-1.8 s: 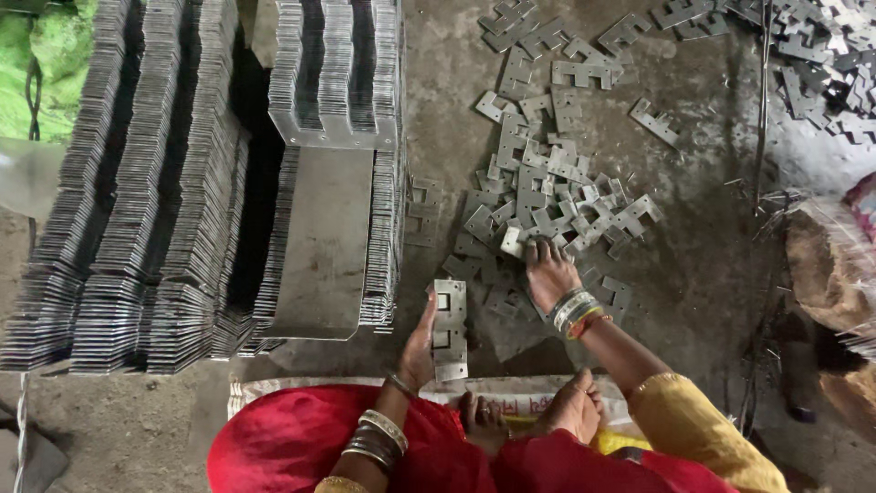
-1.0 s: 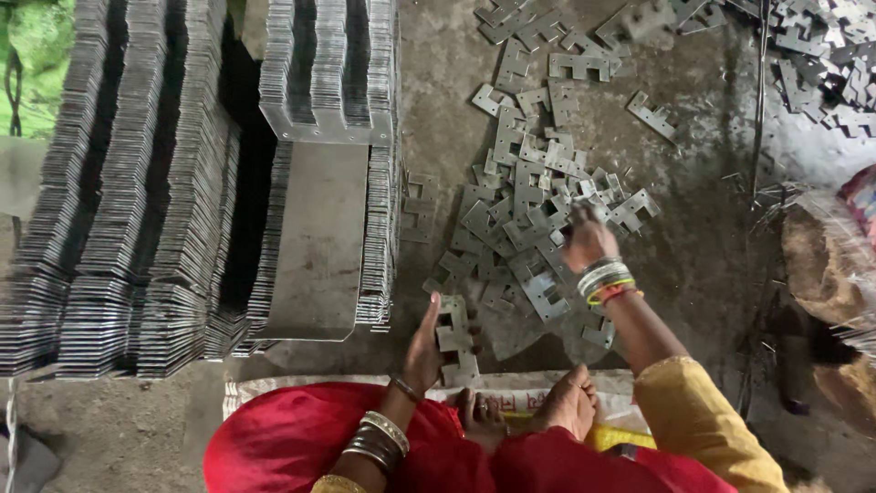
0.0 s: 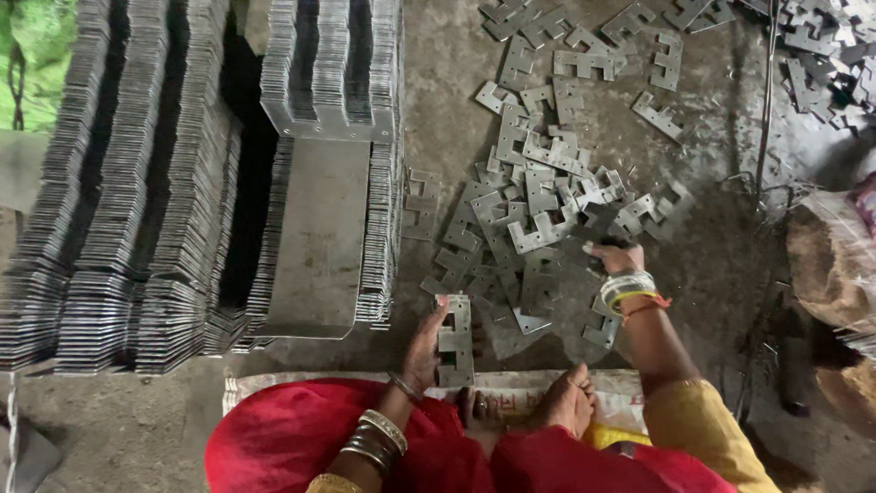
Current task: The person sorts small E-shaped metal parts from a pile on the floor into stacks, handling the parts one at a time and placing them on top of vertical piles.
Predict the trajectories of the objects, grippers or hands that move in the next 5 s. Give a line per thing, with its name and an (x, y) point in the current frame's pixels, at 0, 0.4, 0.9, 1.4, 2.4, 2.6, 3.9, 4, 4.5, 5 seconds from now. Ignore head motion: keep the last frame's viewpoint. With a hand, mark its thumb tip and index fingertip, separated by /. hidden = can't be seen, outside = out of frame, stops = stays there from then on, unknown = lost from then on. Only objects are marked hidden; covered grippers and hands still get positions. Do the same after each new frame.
stack of E-shaped metal plates: (454, 340) (459, 334) (453, 328) (464, 325) (461, 330) (457, 324) (445, 323) (443, 321) (439, 322) (446, 322)
left hand: (444, 302)/(467, 306) (431, 300)/(451, 287) (427, 292)/(462, 295) (432, 299)/(449, 291) (432, 291)/(471, 297) (432, 296)/(456, 291) (434, 304)/(446, 297) (424, 302)/(436, 292) (419, 299)/(443, 298) (413, 290)/(452, 289)
right hand: (589, 244)/(593, 238) (551, 286)/(549, 265) (561, 258)/(546, 231) (535, 288)/(565, 258) (536, 271)/(519, 242) (533, 303)/(531, 294) (513, 225)/(517, 225) (476, 270)/(481, 258) (487, 255)/(495, 235) (514, 266)/(523, 238)

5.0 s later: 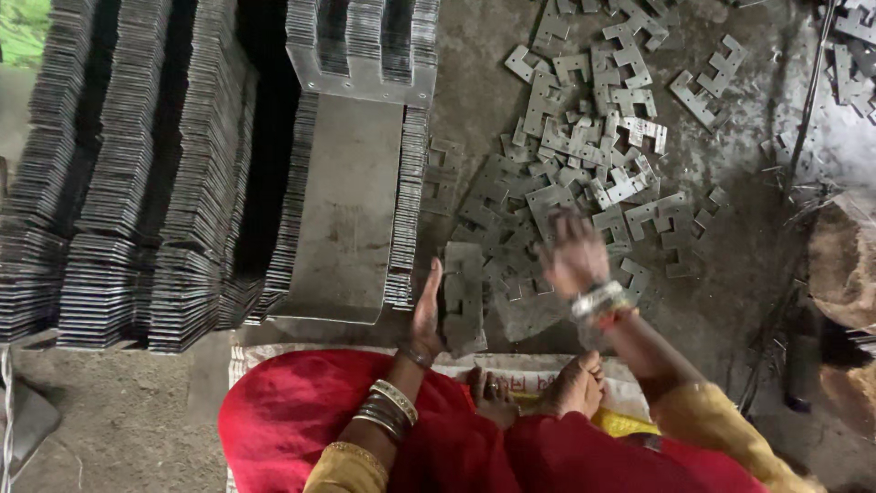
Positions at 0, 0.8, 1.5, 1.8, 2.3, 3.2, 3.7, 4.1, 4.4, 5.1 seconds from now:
E-shaped metal plate: hidden hidden hidden hidden hidden hidden (525, 277) (531, 268) (546, 280) (478, 290)
left hand: (431, 263)/(470, 264) (430, 280)/(447, 278) (429, 282)/(454, 272) (438, 279)/(459, 277) (442, 280)/(469, 282) (446, 286)/(467, 278) (445, 272)/(471, 267) (457, 276)/(474, 277) (458, 275)/(485, 281) (456, 283)/(474, 278)
right hand: (539, 245)/(552, 215) (496, 200)/(496, 183) (522, 238)/(505, 225) (496, 252)/(462, 233) (538, 212)/(534, 195) (535, 235)/(540, 231) (550, 270)/(524, 253) (546, 271)/(541, 241) (576, 280)/(560, 255) (567, 256)/(580, 234)

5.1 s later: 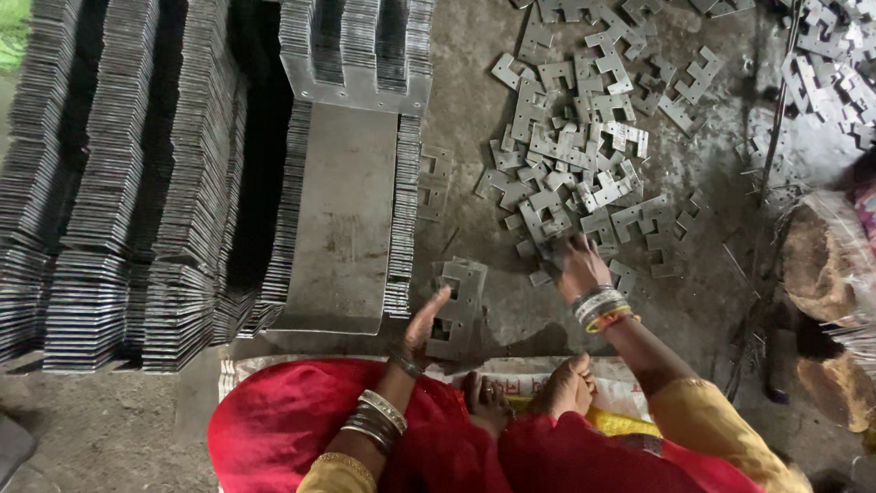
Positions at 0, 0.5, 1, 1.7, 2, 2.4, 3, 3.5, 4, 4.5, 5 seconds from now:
E-shaped metal plate: (546, 222) (532, 260) (534, 258) hidden hidden hidden hidden hidden hidden hidden hidden
E-shaped metal plate: hidden hidden hidden hidden hidden hidden hidden hidden hidden (520, 255) (507, 281)
left hand: (438, 294)/(456, 290) (443, 296)/(460, 293) (451, 293)/(466, 295) (445, 292)/(460, 293) (444, 294)/(458, 291) (447, 296)/(465, 296) (427, 292)/(441, 287) (423, 293)/(437, 289) (426, 292)/(442, 291) (425, 284)/(455, 283) (437, 294)/(462, 289)
right hand: (545, 265)/(557, 243) (544, 297)/(545, 281) (541, 283)/(547, 258) (548, 292)/(547, 278) (533, 291)/(529, 268) (498, 228)/(516, 198) (493, 235)/(488, 224) (547, 232)/(539, 228) (495, 246)/(467, 227) (542, 272)/(543, 252) (521, 297)/(521, 271)

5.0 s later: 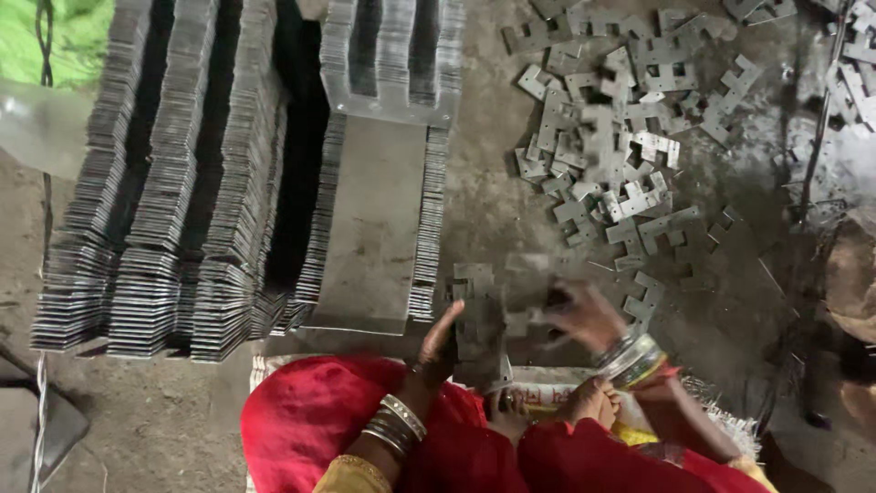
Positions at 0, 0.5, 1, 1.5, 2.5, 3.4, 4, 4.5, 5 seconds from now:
stack of E-shaped metal plates: (478, 322) (509, 298) (535, 315) (505, 309) (513, 303) (519, 300) (398, 136) (379, 153) (392, 127)
left hand: (455, 306)/(479, 302) (524, 323)/(517, 287) (537, 345)/(527, 305) (479, 287)/(477, 268) (489, 288)/(495, 280) (444, 336)/(394, 320) (434, 317)/(413, 329) (420, 320)/(418, 307) (446, 318)/(422, 319)
right hand: (537, 310)/(538, 285) (537, 329)/(573, 267) (546, 334)/(559, 286) (532, 337)/(548, 296) (558, 315)/(547, 277) (522, 312)/(525, 292) (434, 218)/(464, 118) (410, 211)/(415, 112) (419, 165)/(414, 91)

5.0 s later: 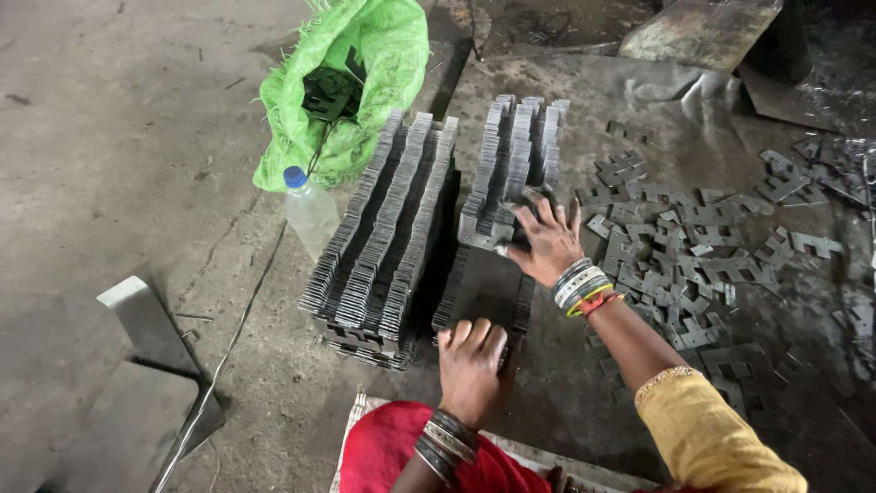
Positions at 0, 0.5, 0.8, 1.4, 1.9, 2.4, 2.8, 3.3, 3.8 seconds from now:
stack of E-shaped metal plates: (491, 230) (495, 222) (493, 230) (505, 247) (502, 244) (513, 249) stops
left hand: (519, 345)/(501, 343) (517, 354)/(501, 340) (519, 366)/(498, 346) (477, 177)/(464, 194) (476, 155)/(472, 164) (489, 75)/(485, 85) (501, 64)/(499, 74) (476, 56)/(477, 61) (564, 72)/(566, 57)
right hand: (508, 252)/(511, 206) (513, 248)/(509, 204) (519, 256)/(537, 194) (517, 263)/(571, 223) (536, 249)/(577, 200) (603, 138)/(608, 137) (567, 119)/(570, 116) (603, 117)/(590, 136) (682, 300)/(681, 281)

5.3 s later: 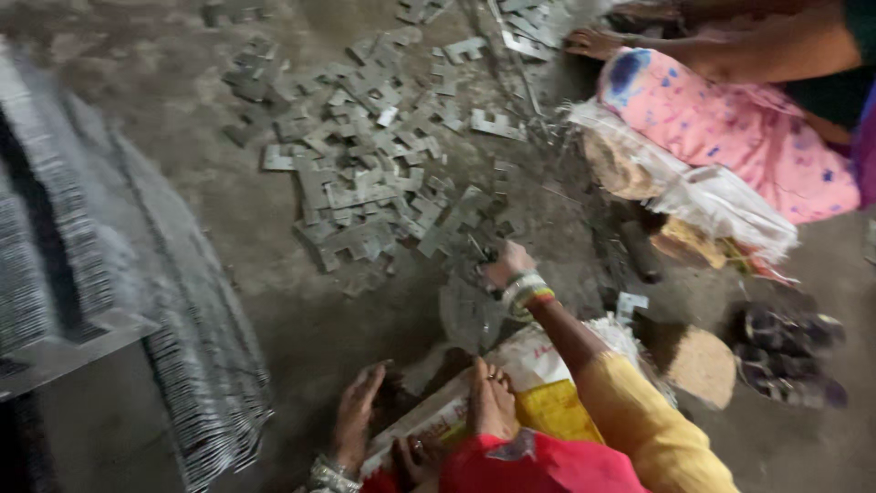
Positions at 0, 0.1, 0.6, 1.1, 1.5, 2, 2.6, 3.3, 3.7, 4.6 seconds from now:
small stack of E-shaped metal plates: (397, 400) (391, 393) (384, 384) (386, 383) (381, 376) (357, 380) (341, 391) (331, 384) (312, 380) (347, 373)
E-shaped metal plate: hidden hidden hidden hidden hidden hidden hidden (345, 253) (309, 271) (309, 271)
left hand: (374, 370)/(388, 362) (354, 364)/(372, 366) (358, 388)/(347, 353) (352, 368)/(351, 359) (363, 381)/(358, 354) (323, 391)/(337, 355) (302, 389)/(317, 376) (360, 357)/(367, 356) (401, 345)/(408, 349) (448, 340)/(455, 349)
right hand: (488, 261)/(486, 245) (465, 294)/(461, 276) (518, 246)/(534, 231) (541, 187)/(546, 182) (469, 234)/(466, 210) (396, 342)/(367, 315) (372, 304)/(383, 294) (366, 279)/(348, 252) (365, 310)/(369, 294) (434, 301)/(439, 267)

